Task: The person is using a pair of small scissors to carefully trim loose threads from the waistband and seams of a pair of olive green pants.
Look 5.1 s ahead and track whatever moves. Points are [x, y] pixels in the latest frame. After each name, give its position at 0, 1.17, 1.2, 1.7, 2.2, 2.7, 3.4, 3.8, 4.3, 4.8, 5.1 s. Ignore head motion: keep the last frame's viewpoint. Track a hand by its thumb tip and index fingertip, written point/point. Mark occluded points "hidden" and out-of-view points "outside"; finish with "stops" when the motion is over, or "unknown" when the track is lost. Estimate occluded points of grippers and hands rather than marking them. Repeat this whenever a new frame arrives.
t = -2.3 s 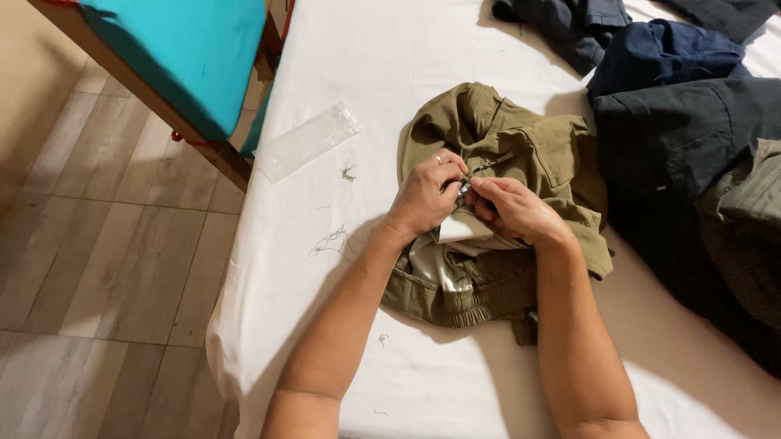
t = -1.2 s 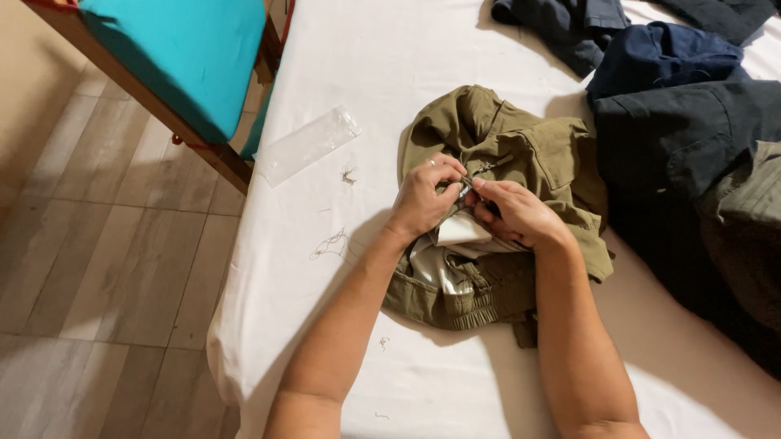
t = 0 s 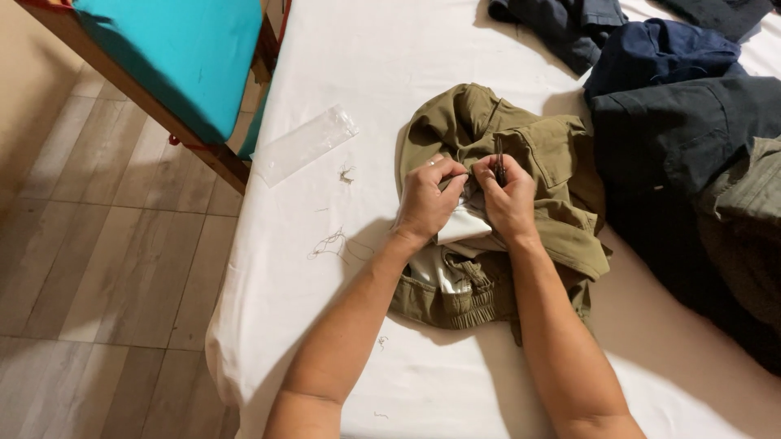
olive green pants: [503, 183] [503, 184] [504, 184] [504, 188] [513, 196] [529, 202] [528, 203] [519, 202] stops
small black scissors (thread snips): [499, 167] [501, 164] [503, 164] [502, 170] [478, 186] [472, 192] [484, 252] [463, 249] stops
left hand: [466, 177]/[467, 175] [464, 179]/[463, 168] [463, 177]/[461, 166] [458, 162]/[455, 162] [443, 190]/[445, 190] [457, 215]/[461, 217] [447, 220]/[447, 219] stops
right hand: [477, 166]/[476, 164] [473, 166]/[476, 166] [472, 166]/[476, 165] [460, 177]/[470, 165] [456, 194]/[462, 183] [448, 209]/[451, 197] [478, 222]/[463, 255] [461, 223]/[463, 247] stops

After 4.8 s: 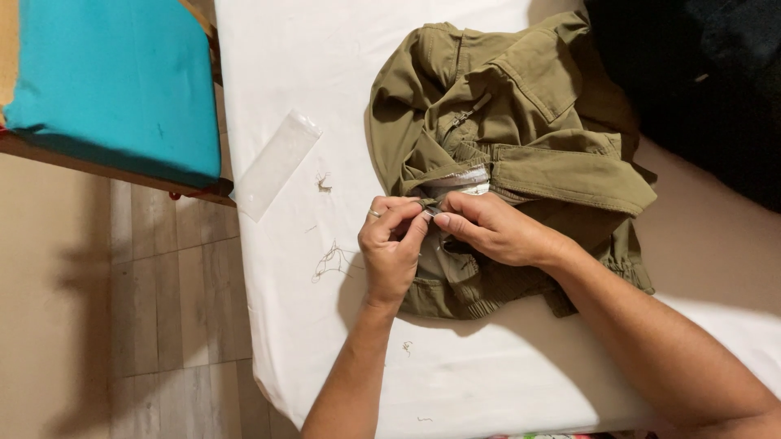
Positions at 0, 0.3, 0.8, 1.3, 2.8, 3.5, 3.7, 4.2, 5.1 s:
small black scissors (thread snips): [451, 240] [452, 240] [452, 240] hidden [468, 209] [467, 207] [469, 202] [468, 207] [460, 217]
left hand: [425, 212]/[422, 207] [425, 211]/[426, 206] [425, 212]/[426, 208] [423, 209]/[421, 206] [427, 219]/[429, 226] [428, 216]/[426, 222] [430, 218]/[429, 224] stops
right hand: [440, 214]/[456, 231] [439, 212]/[455, 232] [438, 214]/[452, 227] [443, 215]/[450, 227] [442, 216]/[436, 199] [441, 207]/[438, 202] [449, 200]/[445, 205] [442, 206]/[447, 212] [435, 220]/[440, 213]

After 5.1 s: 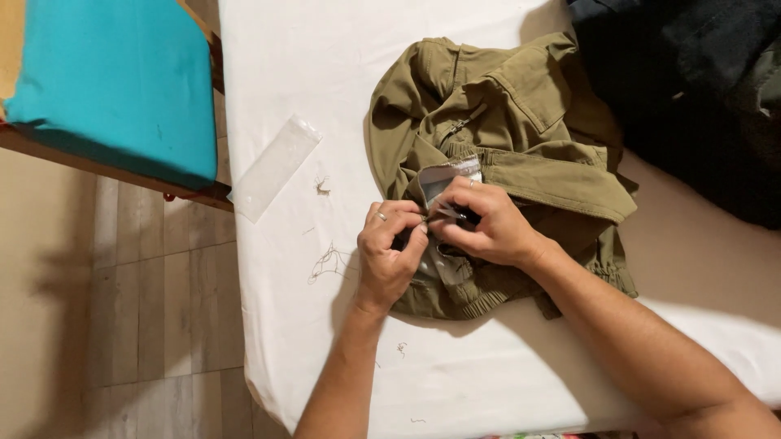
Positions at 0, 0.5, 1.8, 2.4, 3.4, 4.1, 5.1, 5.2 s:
right hand: [433, 221]/[437, 214] [435, 215]/[436, 213] [448, 210]/[456, 246] [439, 214]/[450, 241] [436, 219]/[454, 236] [446, 207]/[453, 247] [438, 218]/[452, 240] [438, 217]/[452, 239]

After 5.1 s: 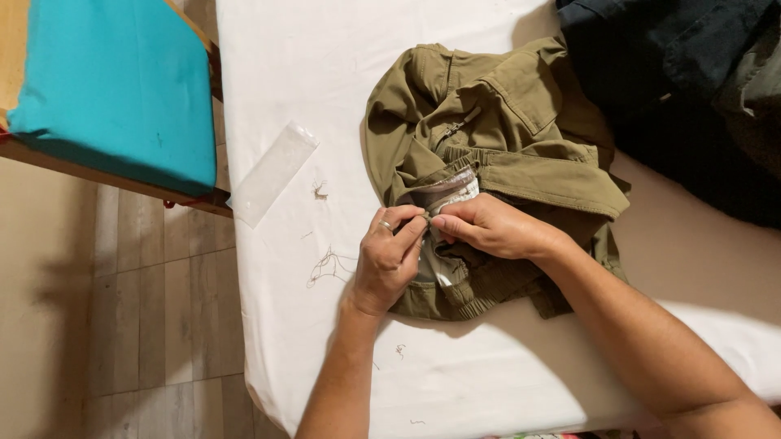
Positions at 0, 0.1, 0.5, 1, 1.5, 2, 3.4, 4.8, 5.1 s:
small black scissors (thread snips): hidden hidden [470, 186] [461, 210] [456, 213] [459, 210] [454, 196] [453, 245] [453, 245]
left hand: [422, 226]/[428, 225] [422, 224]/[429, 224] [424, 226]/[428, 225] [423, 232]/[424, 227] [416, 224]/[416, 227] [416, 226]/[419, 228] [416, 227]/[413, 240] stops
right hand: [434, 221]/[448, 242] [434, 219]/[448, 241] [445, 200]/[436, 190] [437, 223]/[431, 218] [432, 219]/[425, 216] [429, 210]/[426, 208] [422, 217]/[423, 209] [434, 223]/[435, 259] [433, 222]/[433, 259]

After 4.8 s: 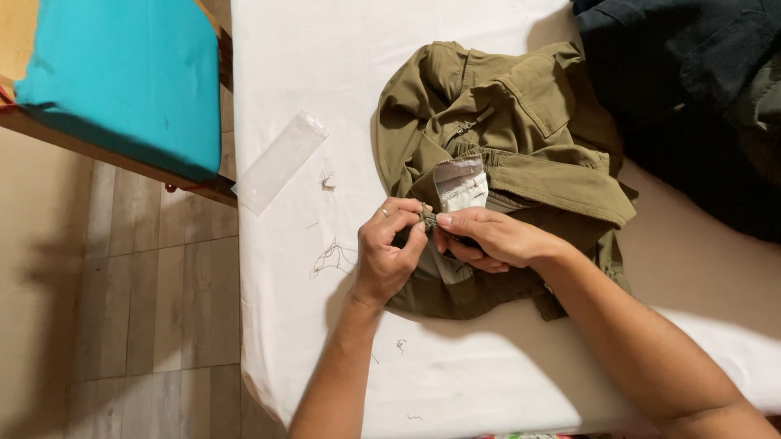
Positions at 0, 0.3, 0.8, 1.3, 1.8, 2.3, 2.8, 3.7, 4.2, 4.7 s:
small black scissors (thread snips): [464, 240] [463, 240] [461, 240] [460, 240] [459, 240] [462, 236] [448, 247] stops

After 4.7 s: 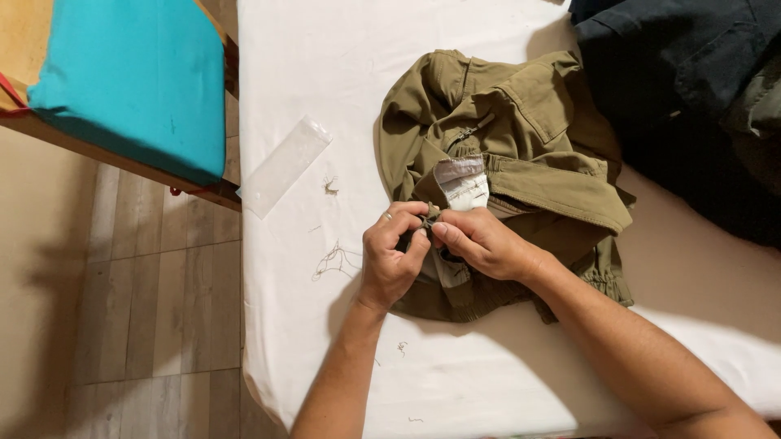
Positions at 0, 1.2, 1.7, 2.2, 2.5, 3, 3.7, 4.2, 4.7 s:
small black scissors (thread snips): [448, 250] [448, 250] [449, 249] [449, 249] [472, 218] [461, 225] [461, 228] [459, 225] [470, 210]
right hand: [437, 220]/[445, 249] [436, 225]/[441, 248] [437, 223]/[444, 249] [438, 221]/[442, 248] [441, 226]/[437, 203] [436, 229]/[432, 221] [438, 225]/[434, 222] [435, 229]/[432, 221] [442, 205]/[441, 210]

